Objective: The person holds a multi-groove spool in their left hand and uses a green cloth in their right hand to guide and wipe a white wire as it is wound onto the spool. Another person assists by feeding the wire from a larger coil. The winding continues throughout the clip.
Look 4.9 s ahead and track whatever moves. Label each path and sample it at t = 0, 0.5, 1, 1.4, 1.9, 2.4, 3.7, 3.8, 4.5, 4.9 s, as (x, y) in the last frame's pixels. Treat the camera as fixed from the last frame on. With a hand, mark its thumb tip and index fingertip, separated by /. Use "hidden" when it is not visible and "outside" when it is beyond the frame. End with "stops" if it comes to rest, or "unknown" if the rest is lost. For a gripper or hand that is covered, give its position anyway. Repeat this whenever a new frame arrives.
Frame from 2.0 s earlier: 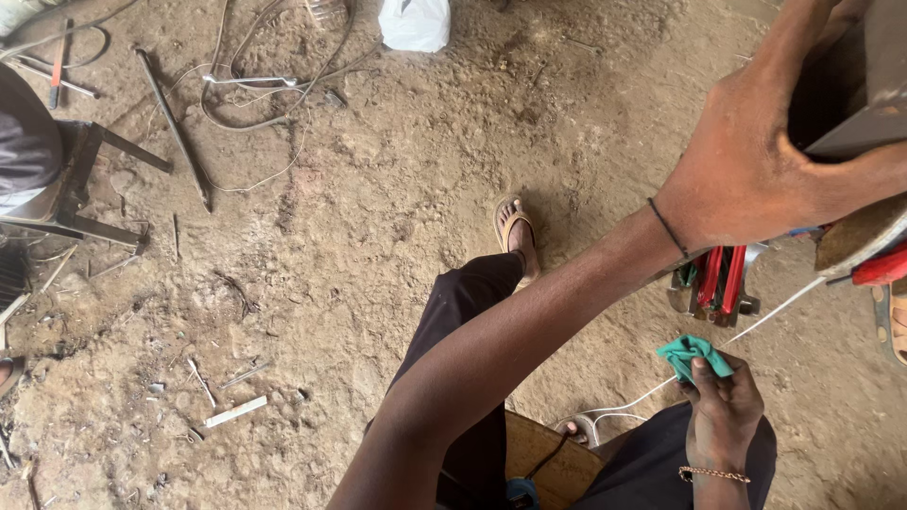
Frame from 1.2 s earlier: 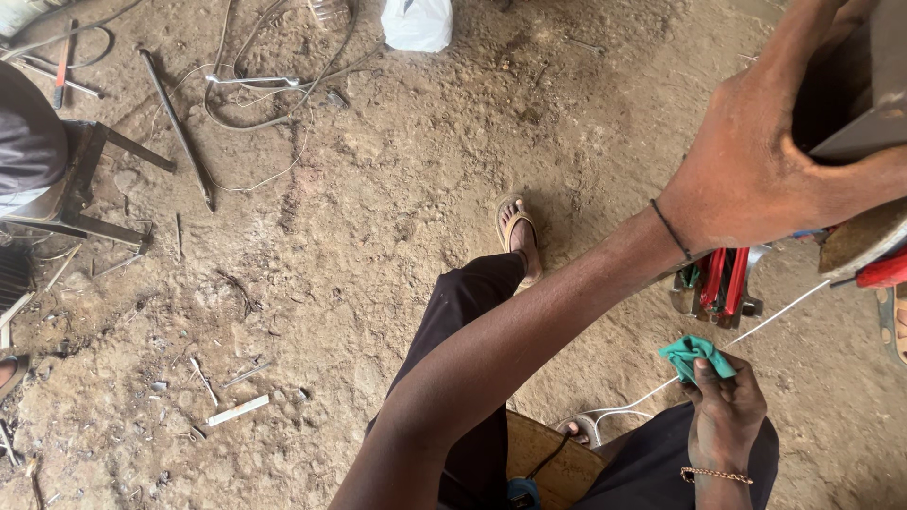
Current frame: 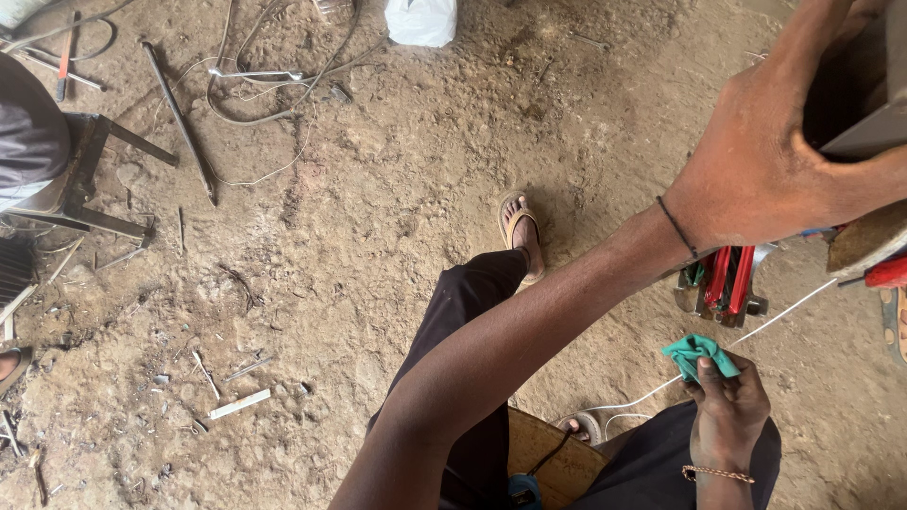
multi-groove spool on metal frame: (857, 227) (885, 222) outside outside (836, 268) (851, 277) (823, 295) (817, 293) (719, 337) (707, 316)
green cloth: (697, 356) outside outside outside outside outside outside outside (830, 291) outside
white wire: (779, 315) (858, 380) (866, 258) (863, 261) (746, 298) (709, 290) (693, 313) (692, 311) outside (778, 318)
left hand: outside/(843, 17) (892, 185)/(859, 29) (889, 227)/(901, 51) (787, 309)/(764, 266) (652, 304)/(670, 312) (603, 265)/(612, 263) (610, 294)/(613, 297) (607, 293)/(612, 297) (703, 375)/(645, 186) (660, 384)/(620, 218)
right hand: (703, 361)/(710, 356) outside outside outside outside outside outside outside outside outside

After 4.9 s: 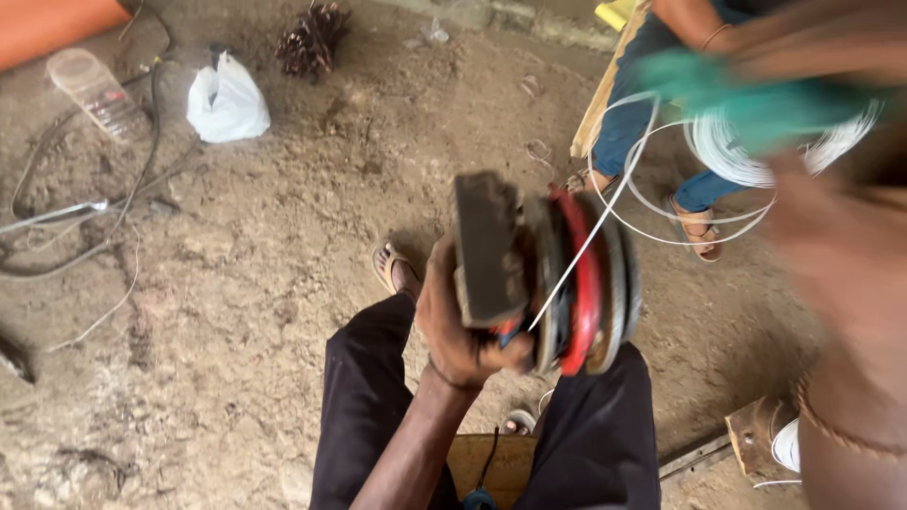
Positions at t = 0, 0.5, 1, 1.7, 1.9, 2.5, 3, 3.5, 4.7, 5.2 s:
multi-groove spool on metal frame: (546, 283) (547, 311) (549, 328) (510, 280) (526, 263) (513, 163) (511, 202) (536, 196) (499, 293) (443, 198)
green cloth: (744, 106) (665, 277) (545, 232) (478, 237) (492, 246) (555, 284) (558, 193) (561, 106) (472, 189) (504, 431)
white wire: (574, 265) (563, 325) (523, 278) (451, 307) (667, 293) (466, 234) (485, 296) (514, 227) (474, 231) (466, 358)
left hand: (535, 351)/(458, 234) (530, 382)/(448, 249) (524, 390)/(451, 255) (467, 216)/(469, 135) (486, 221)/(483, 139) (460, 69)/(452, 27) (453, 119)/(462, 69) (482, 120)/(474, 58) (436, 268)/(445, 196) (371, 153)/(373, 108)
right hand: (683, 175)/(678, 149) (667, 309)/(637, 266) (595, 185)/(550, 190) (491, 281)/(477, 272) (501, 284)/(491, 276) (628, 257)/(594, 239) (486, 312)/(475, 300) (617, 162)/(575, 137) (487, 198)/(470, 193) (542, 421)/(512, 399)

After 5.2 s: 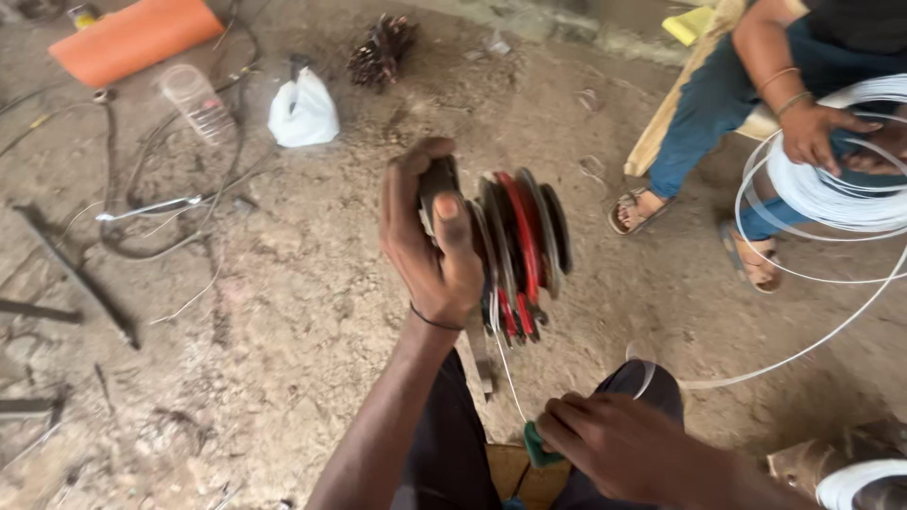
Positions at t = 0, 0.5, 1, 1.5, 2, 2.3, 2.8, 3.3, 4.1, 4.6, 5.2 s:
multi-groove spool on metal frame: (503, 241) (532, 311) (529, 259) (507, 269) (543, 276) (513, 248) (540, 274) (510, 226) (497, 204) (536, 280) (526, 243)
green cloth: (539, 443) (548, 391) (560, 323) (508, 419) (511, 171) (507, 386) (535, 143) (535, 431) (523, 388) (519, 307) (512, 154)
white wire: (507, 371) (513, 329) (512, 327) (496, 356) (509, 224) (499, 332) (517, 196) (507, 366) (498, 331) (496, 316) (502, 280)
left hand: (449, 208)/(447, 157) (475, 309)/(485, 228) (480, 234)/(482, 175) (443, 241)/(455, 171) (480, 249)/(489, 189) (451, 217)/(458, 161) (478, 250)/(487, 184) (455, 187)/(458, 131) (437, 156)/(443, 111) (467, 253)/(478, 188) (458, 207)/(467, 142)
right hand: (576, 438)/(548, 415) (514, 311)/(511, 311) (641, 302)/(600, 285) (524, 420)/(518, 415) (530, 172)/(509, 169) (533, 392)/(508, 374) (565, 157)/(538, 148) (561, 429)/(541, 403) (546, 383)/(526, 364) (516, 236)/(500, 239) (566, 164)/(546, 155)

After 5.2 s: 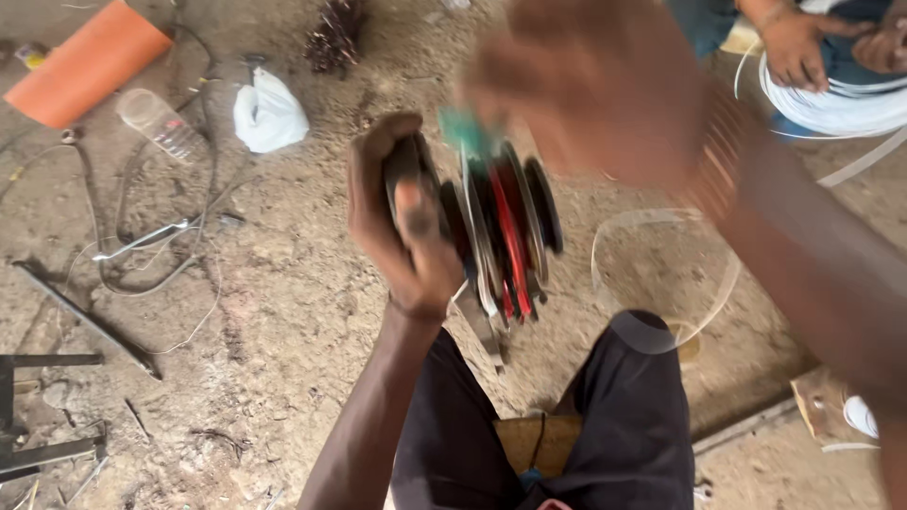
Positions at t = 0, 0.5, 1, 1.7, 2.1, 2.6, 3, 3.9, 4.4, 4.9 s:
multi-groove spool on metal frame: (489, 227) (464, 203) (490, 261) (508, 245) (478, 202) (518, 268) (485, 197) (496, 197) (519, 261) (507, 194)
green cloth: (465, 130) (526, 365) (510, 277) (480, 115) (525, 371) (491, 163) (534, 352) (544, 361) (542, 342) (540, 314)
white wire: (479, 262) (493, 308) (487, 297) (476, 178) (498, 314) (499, 226) (506, 302) (512, 314) (502, 292) (501, 271)
left hand: (405, 206)/(412, 129) (382, 180)/(387, 109) (407, 242)/(417, 163) (431, 228)/(438, 150) (402, 180)/(404, 113) (442, 262)/(451, 180) (405, 160)/(415, 105) (425, 168)/(428, 101) (445, 249)/(454, 165) (440, 157)/(440, 94)
right hand: (523, 131)/(501, 126) (554, 367)/(524, 343) (500, 212)/(479, 209) (508, 126)/(482, 121) (552, 367)/(526, 350) (519, 166)/(497, 166) (566, 352)/(546, 335) (580, 364)/(545, 342) (515, 231)/(501, 228) (591, 272)/(580, 262)

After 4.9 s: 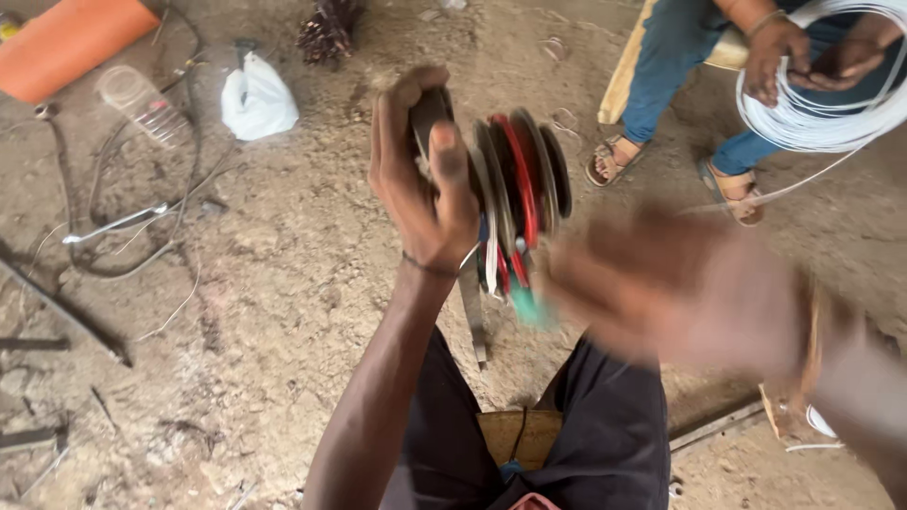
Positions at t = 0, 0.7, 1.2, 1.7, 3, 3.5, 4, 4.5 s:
multi-groove spool on metal frame: (502, 184) (504, 184) (505, 244) (506, 189) (515, 241) (482, 177) (493, 244) (495, 219)
green cloth: (529, 306) (548, 386) (543, 368) (537, 343) (486, 145) (549, 332) (544, 281) (537, 207)
white wire: (492, 262) (509, 325) (489, 291) (492, 272) (504, 261) (485, 261) (501, 285) (497, 275)
left hand: (438, 141)/(439, 82) (442, 145)/(442, 89) (430, 227)/(445, 150) (438, 149)/(444, 92) (454, 215)/(464, 145) (411, 134)/(419, 76) (419, 226)/(435, 143) (439, 182)/(446, 116)
right hand: (580, 265)/(569, 255) (576, 372)/(552, 359) (507, 232)/(496, 231) (582, 283)/(561, 265) (514, 146)/(487, 146) (585, 316)/(561, 302) (509, 276)/(494, 272) (565, 198)/(532, 181)

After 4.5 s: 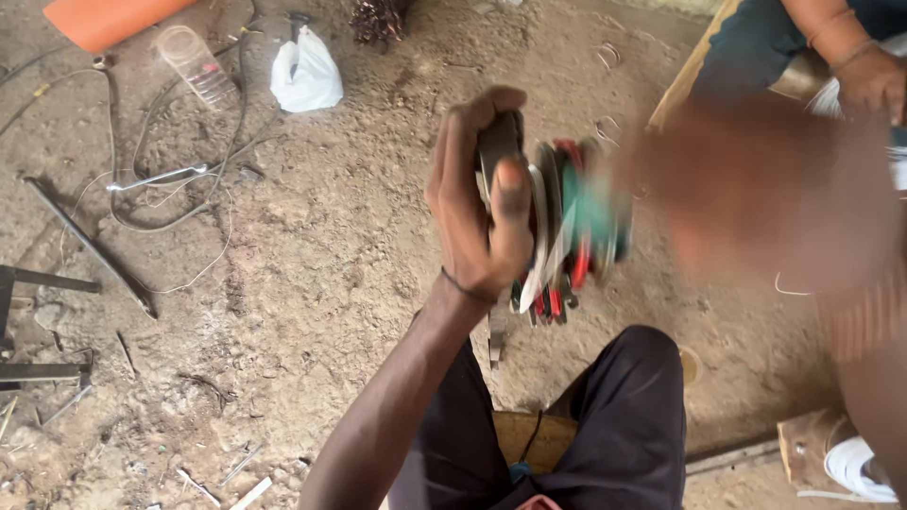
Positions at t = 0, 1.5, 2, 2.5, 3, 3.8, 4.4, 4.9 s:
multi-groove spool on metal frame: (550, 220) (564, 192) (547, 162) (561, 216) (561, 237) (519, 236) (524, 190) (550, 246)
green cloth: (590, 213) hidden (586, 303) (520, 337) (564, 79) (492, 176) (516, 342) (526, 149)
white wire: (539, 276) (554, 259) (526, 243) (544, 286) (526, 292) (508, 253) (502, 271) (512, 281)
left hand: (504, 174)/(511, 109) (525, 139)/(524, 83) (495, 104)/(505, 56) (511, 180)/(522, 112) (506, 208)/(520, 119) (448, 175)/(470, 98) (452, 139)/(467, 73) (479, 204)/(501, 129)
right hand: (619, 207)/(588, 186) (559, 288)/(544, 265) (629, 259)/(611, 234) (532, 335)/(521, 322) (582, 130)/(567, 92) (537, 171)/(530, 142) (530, 348)/(517, 329) (536, 150)/(515, 143)

